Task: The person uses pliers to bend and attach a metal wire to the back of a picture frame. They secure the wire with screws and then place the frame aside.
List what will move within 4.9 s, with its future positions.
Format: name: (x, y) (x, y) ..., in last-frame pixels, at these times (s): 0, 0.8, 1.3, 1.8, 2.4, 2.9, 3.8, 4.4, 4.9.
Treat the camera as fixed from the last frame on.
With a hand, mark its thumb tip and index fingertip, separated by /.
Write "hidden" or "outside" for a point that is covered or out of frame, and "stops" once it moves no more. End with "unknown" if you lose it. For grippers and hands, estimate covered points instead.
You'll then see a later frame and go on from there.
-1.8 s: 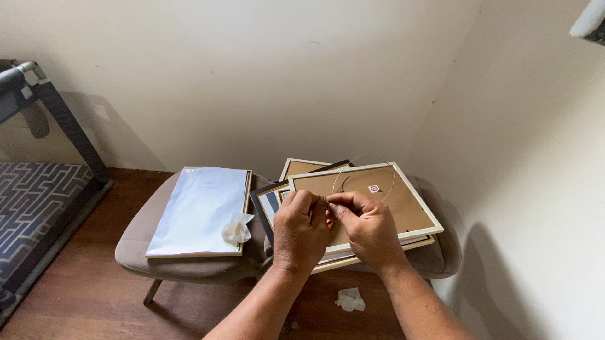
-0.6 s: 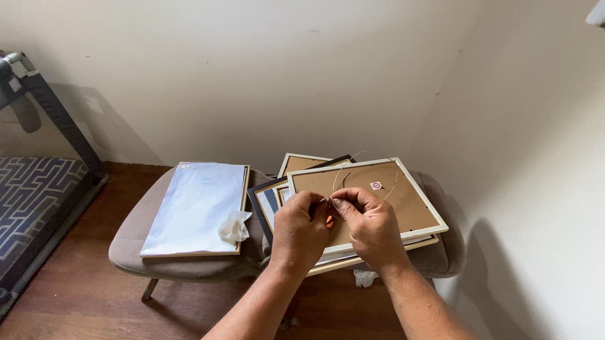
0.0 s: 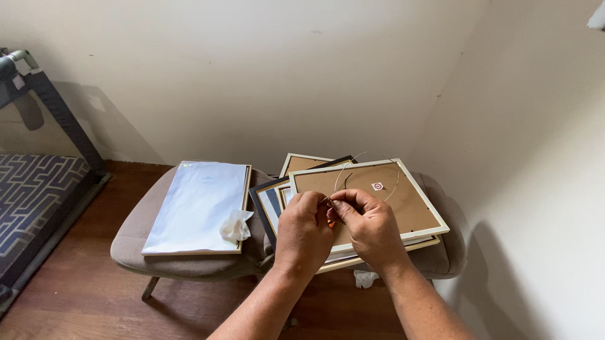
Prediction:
short piece of metal wire: (327, 200) (327, 206) (323, 202) (326, 209) (317, 209) (320, 211) (323, 203) (323, 207) (319, 208)
left hand: (333, 208)/(325, 204) (322, 210)/(326, 203) (321, 206)/(327, 205) (325, 215)/(324, 208) (318, 210)/(325, 216) (322, 214)/(328, 218) (326, 207)/(331, 211) (321, 211)/(324, 212) (322, 213)/(326, 214)
right hand: (339, 202)/(329, 203) (334, 205)/(334, 214) (332, 208)/(330, 202) (336, 207)/(326, 216) (326, 220)/(322, 214) (330, 221)/(331, 216) (333, 209)/(332, 206) (336, 210)/(329, 213) (331, 224)/(323, 211)

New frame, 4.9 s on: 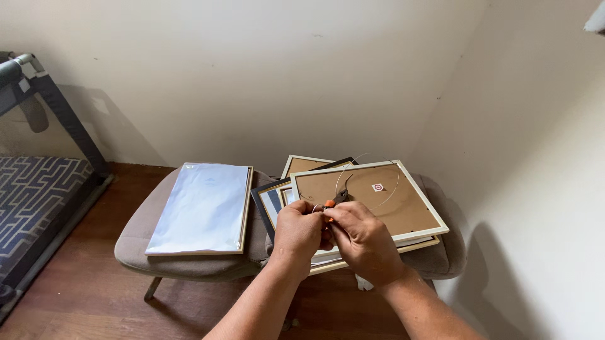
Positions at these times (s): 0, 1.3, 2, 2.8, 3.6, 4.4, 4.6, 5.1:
orange-handled pliers: (332, 205) (332, 205) (332, 205) (332, 205) (332, 205) (339, 196) (337, 197) (342, 191)
short piece of metal wire: (320, 209) (327, 213) (327, 211) (327, 209) (335, 212) (364, 205) (366, 205) (366, 198)
left hand: (324, 214)/(327, 214) (330, 217)/(334, 217) (328, 215)/(333, 215) (326, 211)/(334, 207) (338, 213)/(338, 211) (340, 232)/(326, 208) (329, 223)/(324, 214) (339, 198)/(339, 204)
right hand: (333, 224)/(325, 211) (335, 217)/(333, 209) (339, 219)/(335, 208) (337, 211)/(332, 213) (347, 215)/(338, 215) (369, 208)/(365, 209) (368, 207)/(366, 209) (370, 200)/(366, 201)

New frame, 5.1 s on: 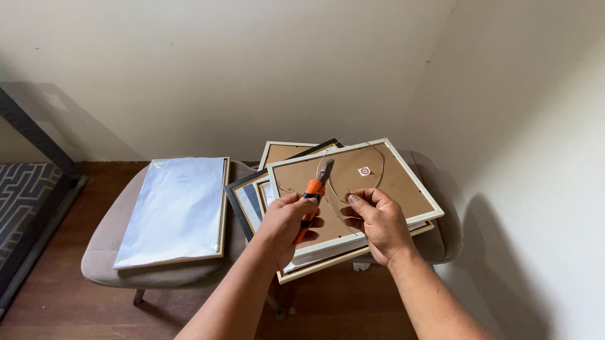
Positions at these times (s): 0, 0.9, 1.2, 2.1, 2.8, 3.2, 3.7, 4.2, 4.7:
orange-handled pliers: (312, 197) (305, 236) (300, 238) (301, 242) (302, 243) (304, 238) (292, 240) (324, 259) (316, 255)
short piece of metal wire: (348, 195) (347, 188) (347, 191) (345, 195) (346, 196) (345, 197) (360, 195) (358, 197) (353, 205)
left hand: (315, 199)/(317, 205) (305, 255)/(310, 248) (302, 259)/(305, 248) (300, 263)/(307, 256) (301, 268)/(307, 258) (296, 266)/(299, 270) (295, 270)/(298, 260) (310, 282)/(330, 267) (307, 281)/(327, 258)
right hand: (353, 196)/(348, 198) (355, 195)/(349, 190) (355, 197)/(350, 192) (352, 199)/(344, 193) (353, 199)/(342, 194) (350, 200)/(344, 199) (366, 191)/(356, 194) (361, 197)/(356, 198) (357, 203)/(350, 202)

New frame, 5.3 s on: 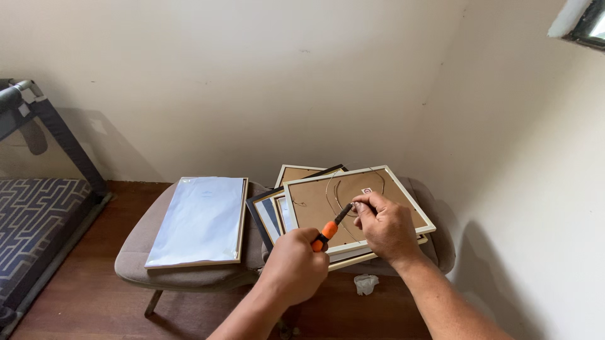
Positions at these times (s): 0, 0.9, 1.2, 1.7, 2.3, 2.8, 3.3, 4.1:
orange-handled pliers: (325, 234) (305, 231) (314, 217) (316, 212) (311, 208) (310, 204) (304, 206) (311, 207)
short piece of metal wire: (354, 203) (353, 201) (328, 214) (328, 212) (329, 217) stops
left hand: (317, 253)/(320, 254) (320, 240)/(317, 240) (330, 230)/(330, 229) (332, 223)/(331, 224) (320, 217)/(322, 221) (321, 222)/(321, 221) (315, 220)/(317, 226) (317, 228)/(315, 223)
right hand: (358, 203)/(353, 204) (360, 201)/(351, 204) (338, 210)/(327, 212) (337, 208)/(325, 209) (339, 212)/(329, 212) (341, 209)/(331, 212) (339, 211)/(327, 210) (339, 211)/(328, 215)

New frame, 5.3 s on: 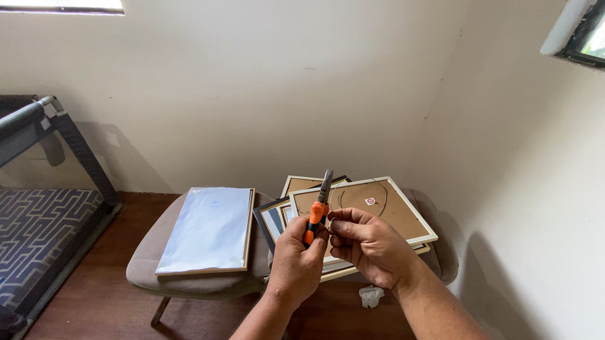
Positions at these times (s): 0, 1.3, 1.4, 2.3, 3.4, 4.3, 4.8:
right hand: (340, 218)/(327, 217) (334, 233)/(323, 223) (336, 233)/(325, 223) (338, 227)/(326, 221) (342, 221)/(327, 217) (341, 230)/(325, 218) (336, 228)/(328, 222)

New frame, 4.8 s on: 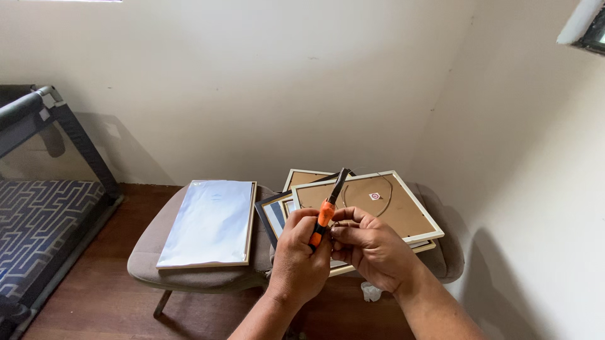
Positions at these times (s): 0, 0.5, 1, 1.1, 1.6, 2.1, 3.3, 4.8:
orange-handled pliers: (325, 214) (325, 215) (321, 214) (321, 214) (319, 211) (312, 229) (326, 229) (322, 237)
short piece of metal wire: (333, 228) (332, 229) (327, 227) (327, 227) (329, 228) (344, 210) (356, 195) (357, 207)
left hand: (323, 237)/(325, 224) (324, 237)/(326, 224) (323, 238)/(322, 226) (324, 237)/(323, 225) (321, 237)/(322, 224) (315, 243)/(324, 231) (326, 252)/(330, 241) (309, 258)/(317, 244)
right hand: (340, 225)/(332, 219) (338, 231)/(325, 221) (335, 232)/(322, 222) (335, 231)/(322, 221) (340, 231)/(327, 221) (354, 210)/(345, 205) (366, 193)/(358, 188) (365, 203)/(355, 201)

